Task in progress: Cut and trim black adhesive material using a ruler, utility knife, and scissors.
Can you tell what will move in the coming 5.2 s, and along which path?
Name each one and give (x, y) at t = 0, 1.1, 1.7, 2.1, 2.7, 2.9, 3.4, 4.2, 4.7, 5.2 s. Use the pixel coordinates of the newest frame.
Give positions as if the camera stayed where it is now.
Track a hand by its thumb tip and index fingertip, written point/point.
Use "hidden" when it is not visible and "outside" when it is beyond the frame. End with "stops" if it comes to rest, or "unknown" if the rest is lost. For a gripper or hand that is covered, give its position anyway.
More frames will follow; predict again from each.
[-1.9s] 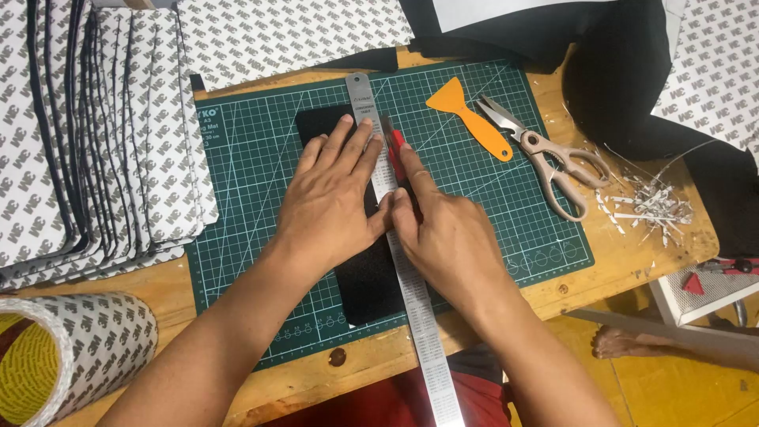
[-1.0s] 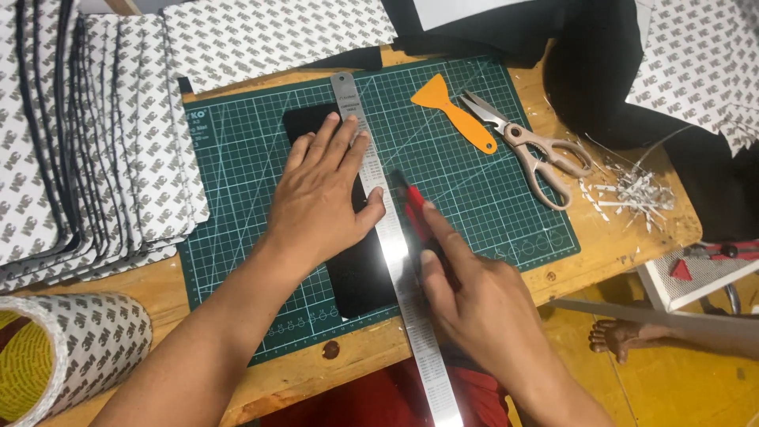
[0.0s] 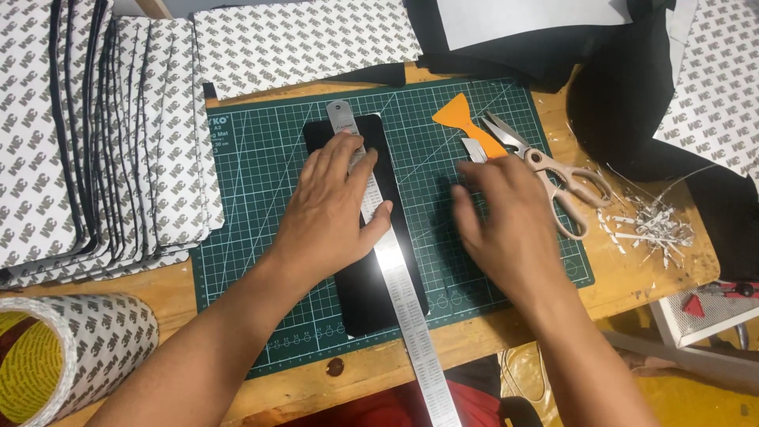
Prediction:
steel ruler: (394, 268) (389, 262) (390, 262) (389, 259) (396, 257) (399, 259) (407, 256) stops
red utility knife: (482, 160) (504, 193) (504, 193) (503, 193) (501, 194) (504, 197) (511, 211) (461, 238) (437, 238) (422, 231)
left hand: (389, 204)/(375, 154) (386, 204)/(373, 159) (385, 203)/(373, 158) (385, 204)/(372, 158) (397, 221)/(384, 155) (401, 225)/(391, 150) (404, 227)/(397, 153) stops
right hand: (457, 191)/(462, 164) (418, 134)/(426, 134) (395, 138)/(406, 139) (445, 116)/(444, 84) (493, 238)/(529, 203) (501, 235)/(533, 201) (516, 243)/(534, 230) (461, 285)/(481, 231) (438, 281)/(459, 230) (428, 271)/(441, 226)

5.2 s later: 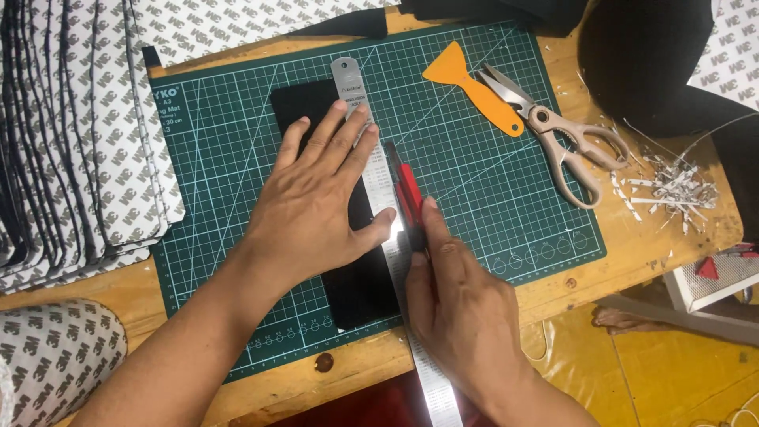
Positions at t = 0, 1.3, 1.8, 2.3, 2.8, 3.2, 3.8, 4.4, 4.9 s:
red utility knife: (413, 213) (444, 211) (412, 211) (406, 210) (403, 210) (406, 215) (412, 231) (422, 267) (436, 300)
right hand: (421, 259)/(433, 207) (445, 260)/(467, 200) (418, 263)/(430, 204) (412, 262)/(418, 205) (402, 265)/(408, 204) (409, 276)/(415, 214) (420, 293)/(424, 226) (428, 334)/(442, 269) (443, 367)/(453, 298)

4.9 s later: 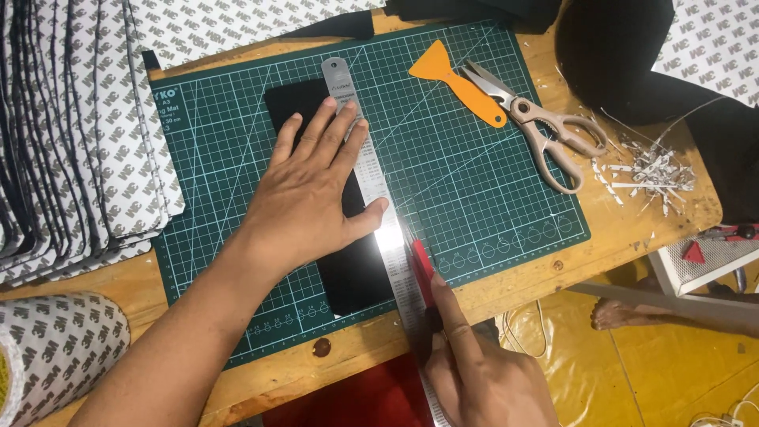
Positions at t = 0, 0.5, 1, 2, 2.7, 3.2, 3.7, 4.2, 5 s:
red utility knife: (428, 285) (420, 250) (413, 237) (422, 245) (408, 232) (406, 237) (413, 255) (430, 292) (498, 217)
right hand: (437, 349)/(444, 280) (430, 308)/(438, 246) (422, 295)/(430, 231) (434, 301)/(441, 244) (416, 281)/(421, 227) (410, 297)/(414, 235) (420, 320)/(426, 254) (441, 352)/(446, 294) (491, 261)/(517, 229)

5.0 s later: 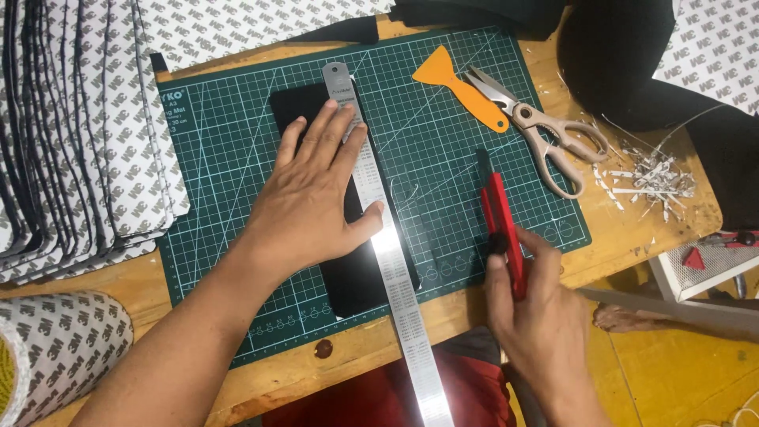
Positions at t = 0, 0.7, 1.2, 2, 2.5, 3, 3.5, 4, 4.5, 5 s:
steel ruler: (384, 234) (380, 235) (381, 233) (379, 233) (379, 234) (381, 241) (384, 239) (456, 212) (458, 204) (458, 204)
red utility knife: (500, 222) (502, 192) stops
thin white trimmed strip: (410, 195) hidden hidden hidden hidden hidden hidden hidden hidden (338, 203)
left hand: (383, 205)/(364, 122) (380, 206)/(359, 125) (380, 204)/(360, 124) (375, 200)/(360, 126) (373, 178)/(354, 128) (344, 177)/(318, 119) (354, 221)/(327, 164) (336, 214)/(319, 185) (344, 220)/(337, 188) (324, 219)/(336, 165)
right hand: (494, 266)/(520, 234) (396, 214)/(387, 172) (422, 225)/(421, 218) (613, 221)/(607, 211) (673, 258)/(686, 241) (654, 253)/(684, 221) (404, 383)/(440, 345) (498, 341)/(522, 272) (569, 288)/(568, 272) (367, 172)/(345, 151)

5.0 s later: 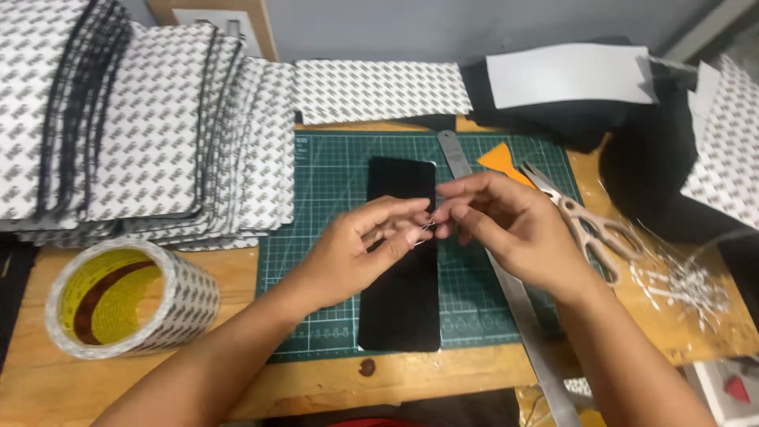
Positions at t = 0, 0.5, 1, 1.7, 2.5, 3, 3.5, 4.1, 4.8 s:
black adhesive sheet: (400, 249) (400, 249) (400, 249) (400, 249) (400, 249) (400, 249) (400, 249) (398, 246) (413, 258)
thin white trimmed strip: (423, 230) (425, 207) (417, 215) (429, 211) (446, 195) hidden hidden hidden hidden
left hand: (412, 238)/(428, 203) (411, 225)/(416, 218) (401, 233)/(405, 235) (413, 223)/(425, 210) (404, 212)/(416, 193) (426, 263)/(429, 232) (430, 376)/(444, 248) (436, 333)/(426, 316) (394, 219)/(369, 229)
right hand: (453, 210)/(438, 194) (448, 222)/(432, 188) (453, 218)/(442, 180) (439, 214)/(438, 207) (476, 198)/(480, 196) (695, 245)/(695, 270) (672, 296)/(684, 292) (495, 384)/(488, 337) (455, 322)/(460, 267)

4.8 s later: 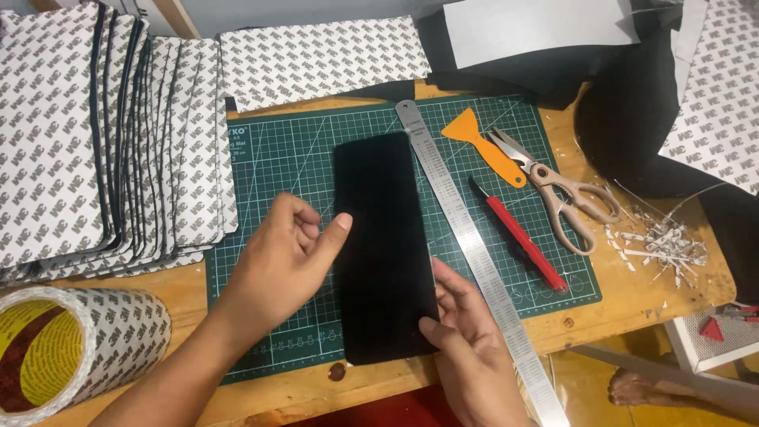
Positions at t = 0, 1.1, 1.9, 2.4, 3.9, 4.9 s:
black adhesive sheet: (383, 246) (374, 217) (354, 200) (354, 206) (360, 229) (350, 221)
beige-handled scissors: (549, 183) (549, 183) (549, 183) (548, 188) (432, 320) (422, 319)
left hand: (345, 222)/(322, 233) (371, 248)/(374, 220) (353, 241)/(352, 198) (351, 229)/(352, 197) (359, 240)/(360, 210) (359, 240)/(357, 214)
right hand: (423, 324)/(427, 261) (426, 324)/(441, 261) (588, 239)/(595, 211) (569, 228)/(578, 188) (425, 387)/(413, 305) (425, 386)/(395, 348)

